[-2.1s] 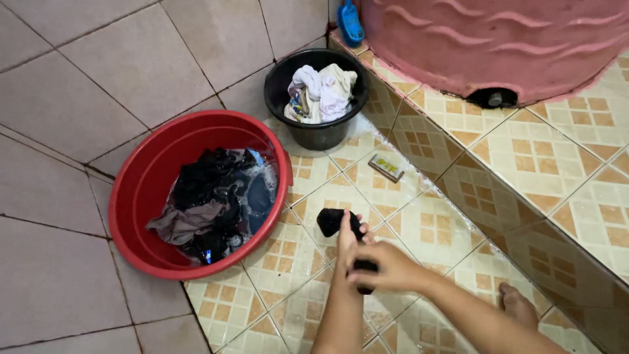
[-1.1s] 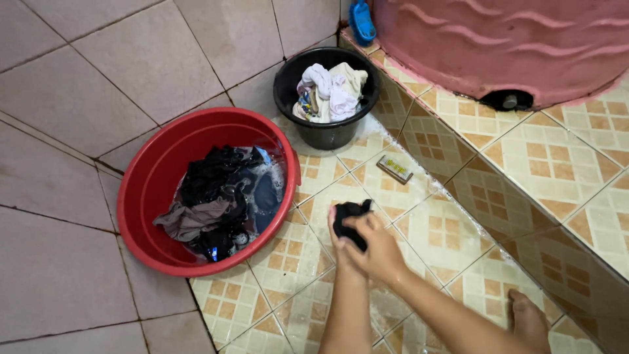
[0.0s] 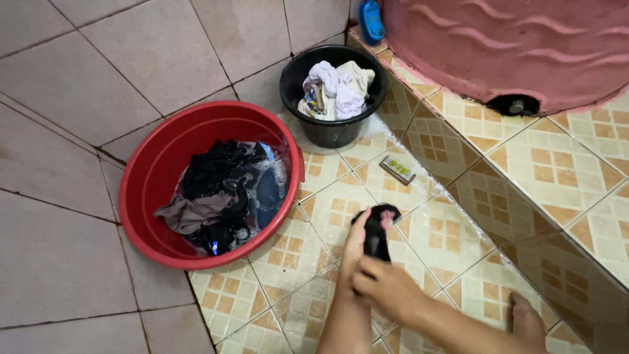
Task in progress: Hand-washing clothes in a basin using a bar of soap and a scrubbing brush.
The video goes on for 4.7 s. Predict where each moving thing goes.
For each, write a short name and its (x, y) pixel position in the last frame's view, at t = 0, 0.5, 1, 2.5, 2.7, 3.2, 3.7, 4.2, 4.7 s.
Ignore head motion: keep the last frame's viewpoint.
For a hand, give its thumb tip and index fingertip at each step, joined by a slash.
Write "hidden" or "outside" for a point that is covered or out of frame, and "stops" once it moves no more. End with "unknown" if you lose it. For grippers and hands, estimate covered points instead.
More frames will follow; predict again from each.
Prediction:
small black garment: (375, 234) (397, 229) (386, 220) hidden hidden hidden hidden hidden hidden
left hand: (368, 207)/(385, 210) (399, 226)/(405, 217) (407, 224)/(410, 228) (239, 175)/(232, 167) (219, 200)/(205, 185) (216, 187)/(204, 170) (247, 202)/(226, 184) (213, 174)/(207, 162) (222, 216)/(213, 208)
right hand: (362, 299)/(358, 286) (377, 190)/(370, 197) (356, 216)/(362, 211) (272, 122)/(269, 112) (264, 162)/(259, 152) (263, 158)/(262, 151) stops

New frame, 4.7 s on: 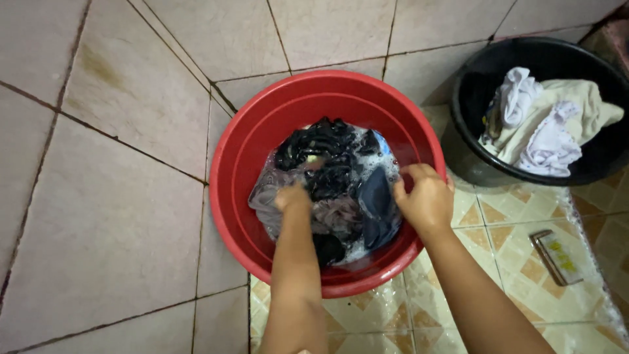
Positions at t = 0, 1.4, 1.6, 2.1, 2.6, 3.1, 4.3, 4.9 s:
black underwear briefs: hidden outside outside outside outside outside outside (477, 285)
wooden scrubbing brush: (555, 258) (555, 258) hidden hidden hidden hidden hidden (542, 261)
left hand: (304, 202)/(297, 185) outside outside outside outside outside (540, 303)/(508, 312) outside/(418, 346)
right hand: (398, 180)/(403, 173) outside outside outside outside outside outside (557, 297)/(571, 272)

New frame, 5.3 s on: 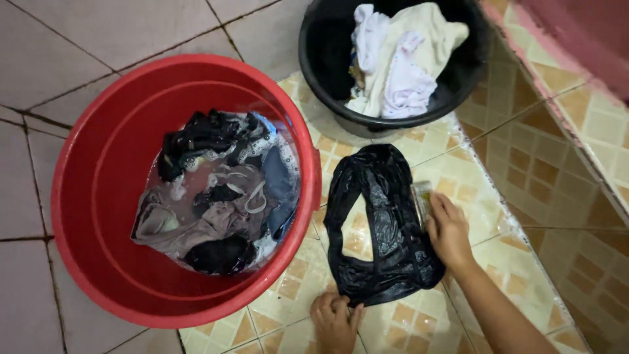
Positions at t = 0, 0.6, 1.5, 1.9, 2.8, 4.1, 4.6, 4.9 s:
black underwear briefs: (383, 224) (381, 224) (384, 210) (382, 221) (385, 216) (387, 218) (385, 224) (392, 211)
wooden scrubbing brush: (425, 202) (423, 196) (346, 283) (378, 200) (429, 154) (413, 163) (413, 151) (400, 249)
left hand: (360, 306)/(345, 298) (361, 303)/(347, 301) (336, 299)/(325, 306) (333, 299)/(323, 307) (338, 303)/(331, 303) (332, 310)/(325, 306) (337, 308)/(327, 315) (339, 312)/(324, 295)
right hand: (430, 220)/(431, 194) (423, 217)/(428, 196) (364, 249)/(351, 237) (367, 222)/(357, 207) (412, 163)/(407, 148) (405, 184)/(386, 168) (406, 165)/(402, 145) (401, 264)/(404, 240)

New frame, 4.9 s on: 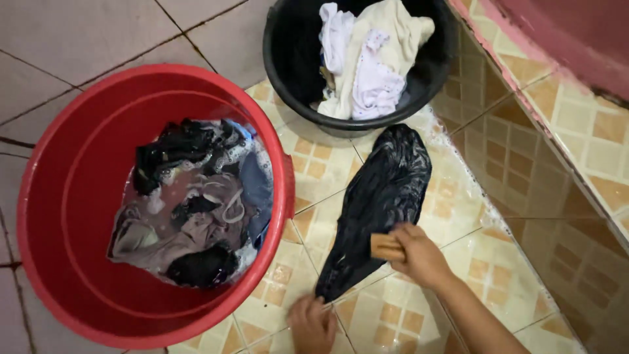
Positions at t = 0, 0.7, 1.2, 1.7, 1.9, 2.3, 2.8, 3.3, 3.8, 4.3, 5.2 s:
black underwear briefs: (381, 206) (381, 232) (381, 227) (380, 227) (380, 221) (384, 212) (396, 215) (434, 220) (365, 242) (362, 234) (369, 227)
wooden scrubbing brush: (389, 247) (392, 182) (392, 151) (399, 153) (401, 145) (460, 254) (457, 256) (461, 259) (378, 222) (378, 177) (373, 233)
left hand: (332, 312)/(316, 296) (401, 328)/(396, 294) (401, 331)/(394, 295) (395, 330)/(390, 293) (396, 329)/(389, 291) (385, 268)/(377, 257) (401, 183)/(399, 190) (426, 254)/(415, 275) (336, 307)/(327, 306) stops
right hand: (391, 261)/(394, 237) (383, 199)/(369, 183) (380, 168)/(372, 154) (391, 167)/(383, 152) (394, 159)/(392, 143) (447, 262)/(463, 245) (444, 265)/(459, 247) (445, 265)/(463, 250) (375, 229)/(361, 215) (372, 191)/(366, 174) (363, 249)/(352, 236)

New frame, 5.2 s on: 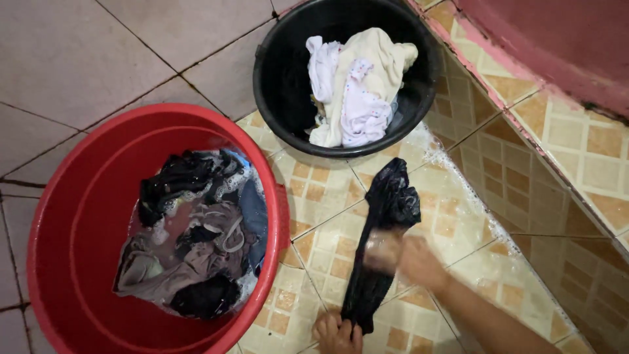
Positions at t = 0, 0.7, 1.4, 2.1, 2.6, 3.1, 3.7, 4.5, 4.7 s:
black underwear briefs: (381, 241) (389, 206) (393, 229) (391, 239) (391, 229) (386, 231) (381, 226) (384, 212) (388, 216)
wooden scrubbing brush: (384, 249) (456, 241) (459, 242) (400, 193) (399, 181) (397, 172) (389, 171) (468, 248) (478, 271)
left hand: (358, 325)/(347, 325) (375, 249)/(368, 244) (351, 302)/(339, 297) (355, 311)/(344, 305) (352, 310)/(341, 302) (353, 309)/(343, 299) (352, 306)/(341, 299) (352, 299)/(341, 295) (357, 302)/(350, 298)
right hand: (375, 266)/(363, 253) (440, 252)/(444, 232) (442, 253)/(446, 234) (405, 196)/(389, 185) (387, 206)/(375, 194) (404, 189)/(383, 171) (390, 184)/(379, 169) (449, 263)/(450, 243) (420, 281)/(413, 256)

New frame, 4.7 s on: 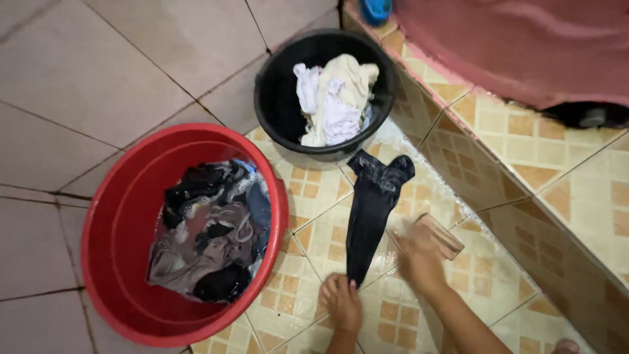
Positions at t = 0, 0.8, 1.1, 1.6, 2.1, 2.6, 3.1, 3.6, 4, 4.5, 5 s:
black underwear briefs: (374, 206) (376, 305) (404, 301) (377, 299) (353, 248) outside (392, 353) (358, 294) (377, 274) (342, 227) (319, 84)
left hand: (353, 281)/(347, 279) (349, 271)/(379, 276) (406, 317)/(411, 317) (415, 325)/(407, 331) (405, 283)/(367, 251) outside outside (411, 317)/(396, 330) (423, 296)/(407, 301) (340, 268)/(304, 239) (298, 199)/(288, 172)
right hand: (404, 255)/(395, 234) (384, 321)/(387, 286) (427, 283)/(408, 269) (347, 294)/(344, 271) (318, 242)/(336, 220) (391, 258)/(350, 228) (381, 305)/(391, 318) (301, 320)/(319, 331) (333, 280)/(347, 271) (356, 238)/(342, 214) (319, 123)/(327, 96)

